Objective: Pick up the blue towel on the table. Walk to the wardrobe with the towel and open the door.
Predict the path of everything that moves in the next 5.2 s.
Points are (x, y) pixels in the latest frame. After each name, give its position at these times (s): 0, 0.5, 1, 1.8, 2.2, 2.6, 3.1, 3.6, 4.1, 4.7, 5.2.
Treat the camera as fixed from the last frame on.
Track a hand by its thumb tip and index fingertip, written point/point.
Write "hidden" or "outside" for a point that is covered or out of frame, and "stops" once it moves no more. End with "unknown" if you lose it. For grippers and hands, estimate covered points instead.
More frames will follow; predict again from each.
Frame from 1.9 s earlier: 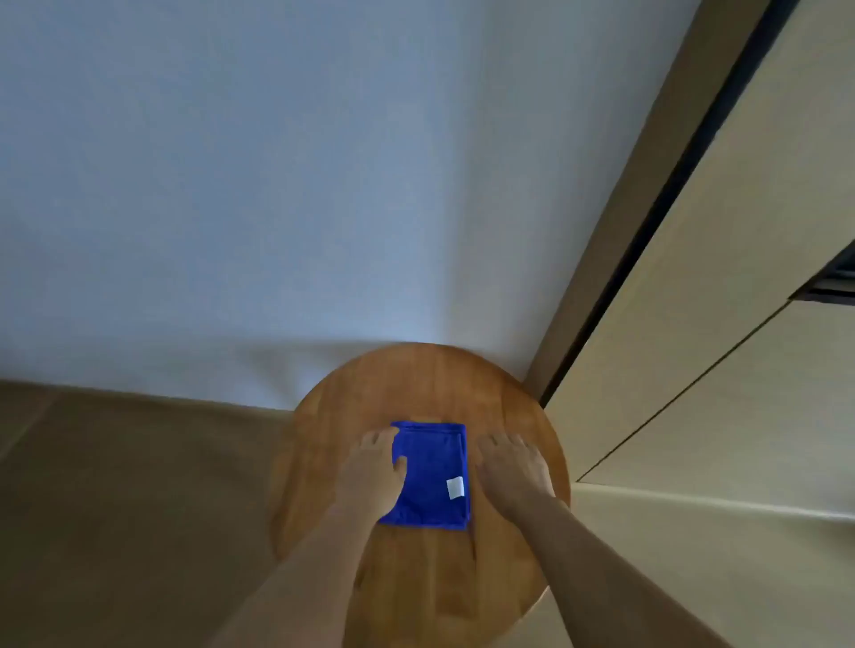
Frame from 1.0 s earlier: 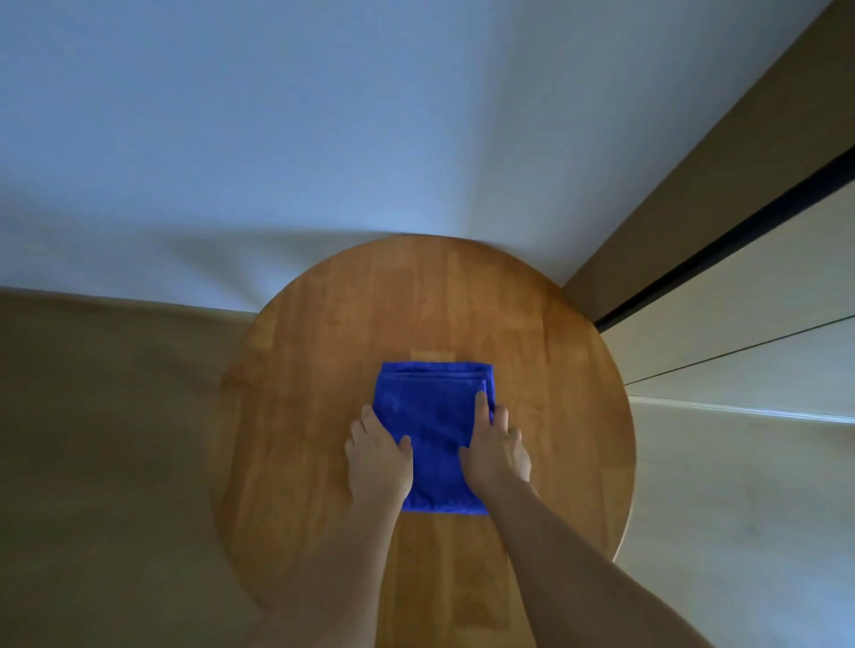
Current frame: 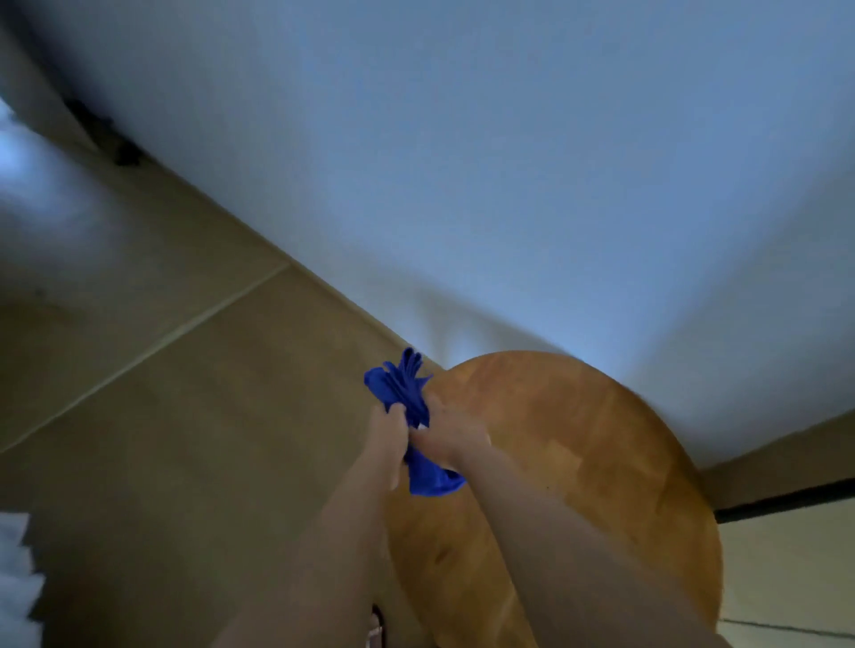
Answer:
blue towel: (417, 425) (212, 393) (64, 365) (21, 188) outside outside outside outside outside outside outside
left hand: (405, 418)/(413, 416) (190, 422)/(170, 349) (47, 382)/(46, 361) (6, 195)/outside outside outside outside outside outside outside outside
right hand: (407, 424)/(422, 409) (237, 401)/(228, 380) (76, 354)/(60, 346) (36, 178)/(20, 175) outside outside outside outside outside outside outside

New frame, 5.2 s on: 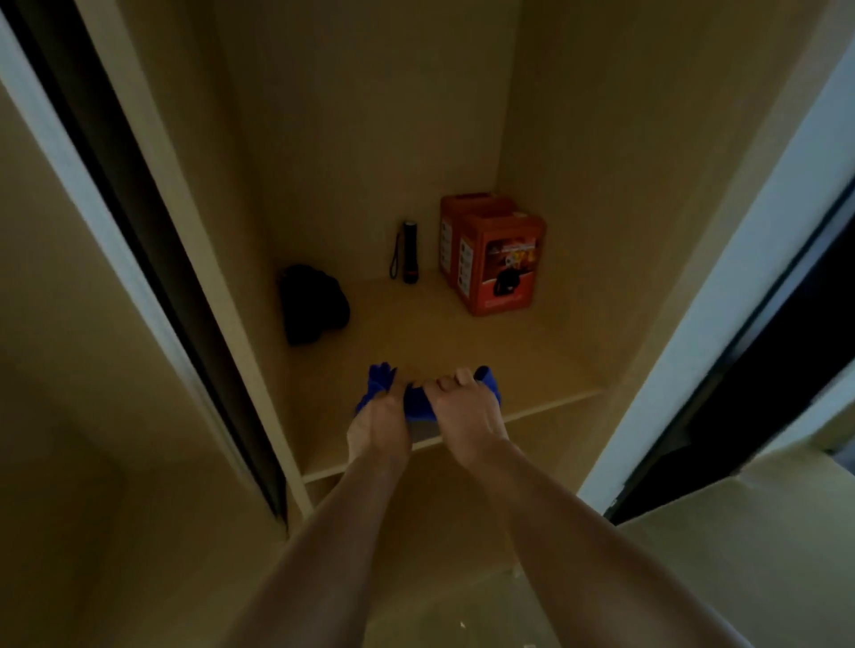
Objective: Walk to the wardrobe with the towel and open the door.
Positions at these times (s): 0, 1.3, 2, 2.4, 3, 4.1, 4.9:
blue towel: (421, 401) (439, 401) stops
tall framed mirror: (114, 254) (78, 179) (105, 195) (92, 230) outside (58, 306) (150, 165)
left hand: (392, 414)/(402, 371) (254, 470)/(252, 480) (128, 497)/(153, 469) (115, 553)/(139, 510) outside outside outside
right hand: (442, 410)/(430, 383) (254, 443)/(246, 443) (201, 400)/(208, 379) (161, 442)/(193, 446) outside outside (434, 458)/(442, 458)

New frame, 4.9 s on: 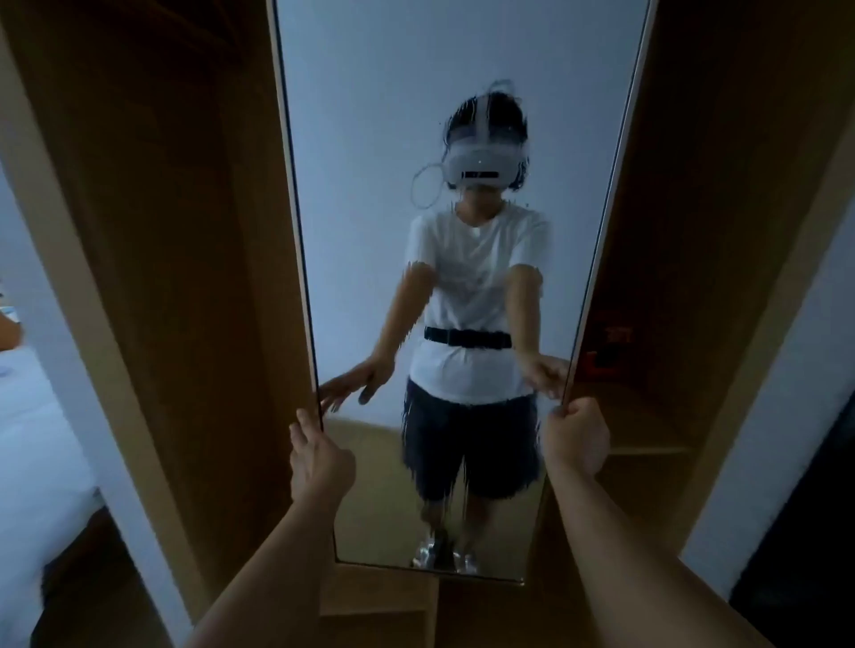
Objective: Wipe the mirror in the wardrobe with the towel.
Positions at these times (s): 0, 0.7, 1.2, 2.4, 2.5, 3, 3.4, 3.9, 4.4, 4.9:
blue towel: (548, 423) (548, 423) (548, 423) (548, 423) (550, 421) (537, 421) (554, 431) (566, 500) (497, 501) (445, 353)
tall framed mirror: (452, 254) (440, 244) (430, 241) (433, 268) stops
left hand: (335, 457)/(299, 409) (341, 413)/(314, 380) (346, 397)/(318, 377) (563, 455)/(566, 425) (571, 445)/(555, 416) (552, 430)/(543, 419) (566, 435)/(560, 430) (568, 469)/(540, 501) (507, 489)/(486, 490) (390, 331)/(412, 352)
right hand: (560, 408)/(564, 412) (528, 385)/(548, 364) (522, 377)/(537, 348) (583, 440)/(582, 401) (575, 436)/(573, 392) (560, 446)/(560, 416) (572, 459)/(584, 443) (593, 518)/(605, 502) (495, 546)/(495, 462) (452, 364)/(448, 324)

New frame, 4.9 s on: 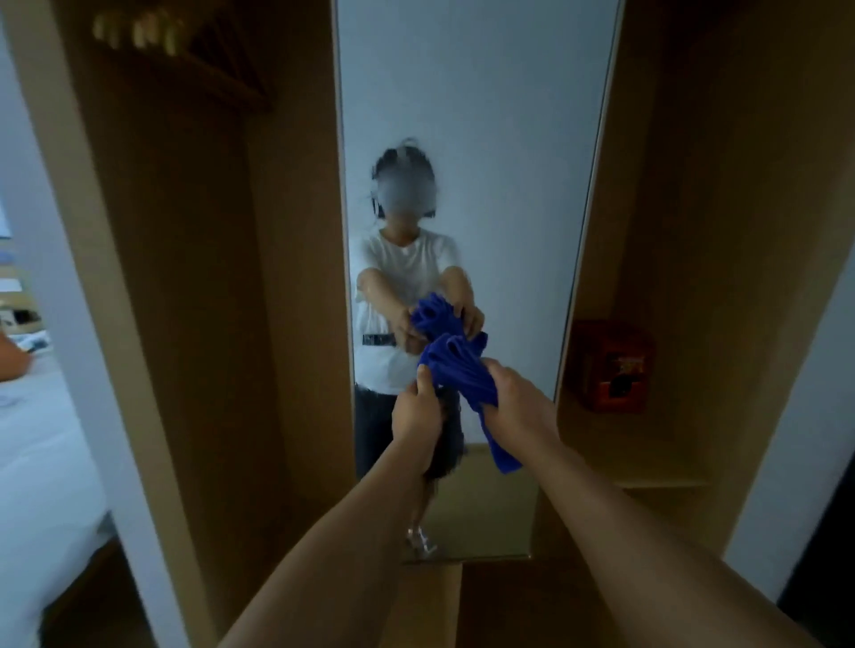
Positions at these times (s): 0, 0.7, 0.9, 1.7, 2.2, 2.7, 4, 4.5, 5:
blue towel: (473, 387) (452, 40) (459, 6) (390, 51) (386, 17) (390, 16) outside (476, 12) (464, 7)
tall framed mirror: (465, 247) (462, 248) (464, 236) (473, 224) (468, 223) (466, 221) (466, 214) (464, 217) (461, 219)
left hand: (423, 366)/(442, 387) (327, 209)/(351, 223) (330, 176)/(357, 200) (337, 179)/(361, 207) (338, 180)/(358, 209) (338, 180)/(353, 215) (337, 184)/(351, 220) (335, 184)/(353, 222) (334, 185)/(357, 226)
right hand: (482, 399)/(477, 360) (464, 59)/outside (463, 13)/outside (365, 68)/outside (350, 27)/outside (361, 28)/outside (368, 19)/outside (442, 19)/outside (433, 14)/outside

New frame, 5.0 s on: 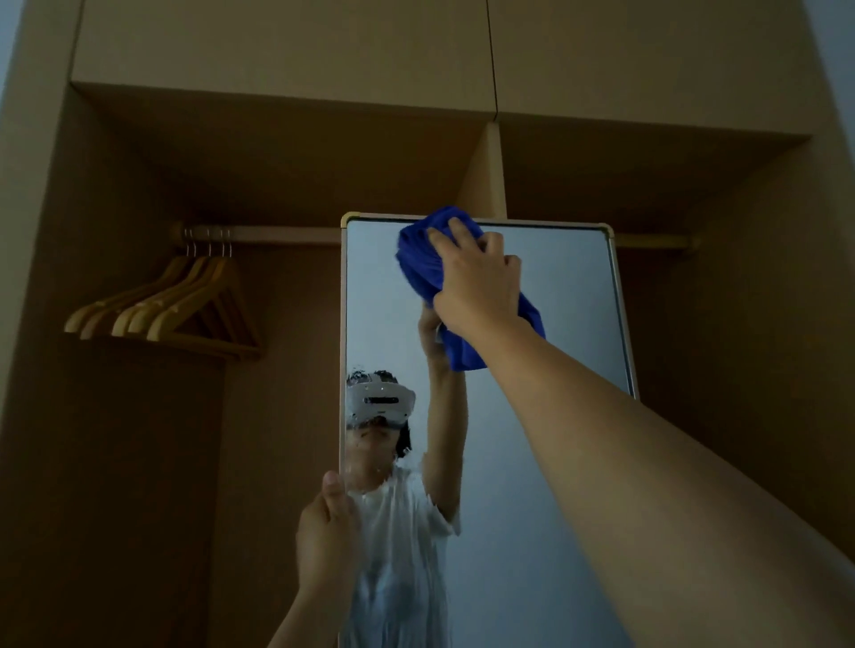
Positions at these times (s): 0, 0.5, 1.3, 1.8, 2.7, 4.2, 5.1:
blue towel: (473, 283) (528, 301) (582, 296) (557, 339) (456, 434) (421, 486) (496, 399)
tall framed mirror: (494, 494) (495, 501) (489, 495) (489, 499) (500, 535) stops
left hand: (328, 468)/(355, 520) (327, 471)/(358, 510) (324, 466)/(352, 514) (319, 478)/(342, 525) (333, 470)/(363, 509) (329, 494)/(361, 517) (329, 485)/(354, 535)
right hand: (441, 289)/(429, 221) (492, 299)/(504, 234) (550, 296)/(560, 231) (523, 329)/(553, 271) (422, 449)/(414, 385) (378, 512)/(367, 457) (467, 413)/(450, 354)

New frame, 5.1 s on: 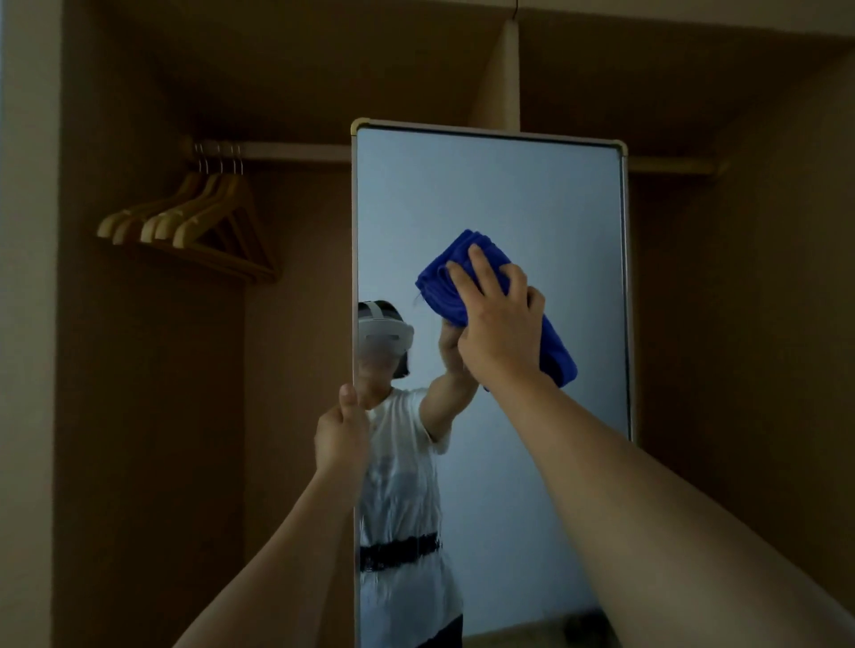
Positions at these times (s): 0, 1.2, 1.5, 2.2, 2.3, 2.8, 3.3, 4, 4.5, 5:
blue towel: (497, 310) (587, 370) (624, 311) (557, 418) (541, 383) (454, 515) (430, 434) (438, 538) (453, 625) (453, 504)
tall framed mirror: (494, 428) (486, 424) (488, 423) (490, 436) (489, 433) (496, 431) (496, 431) (496, 433) (503, 450) (499, 449)
left hand: (343, 381)/(366, 423) (339, 382)/(365, 423) (340, 382)/(365, 421) (342, 387)/(363, 428) (343, 406)/(365, 451) (344, 416)/(371, 460) (332, 441)/(372, 456) (342, 435)/(355, 458) (340, 443)/(363, 472) (339, 477)/(366, 509)
right hand: (469, 323)/(455, 268) (563, 364)/(580, 311) (599, 295)/(613, 244) (529, 426)/(533, 373) (509, 384)/(514, 333) (422, 539)/(400, 478) (394, 459)/(374, 405) (406, 574)/(367, 535) outside (430, 534)/(388, 504)

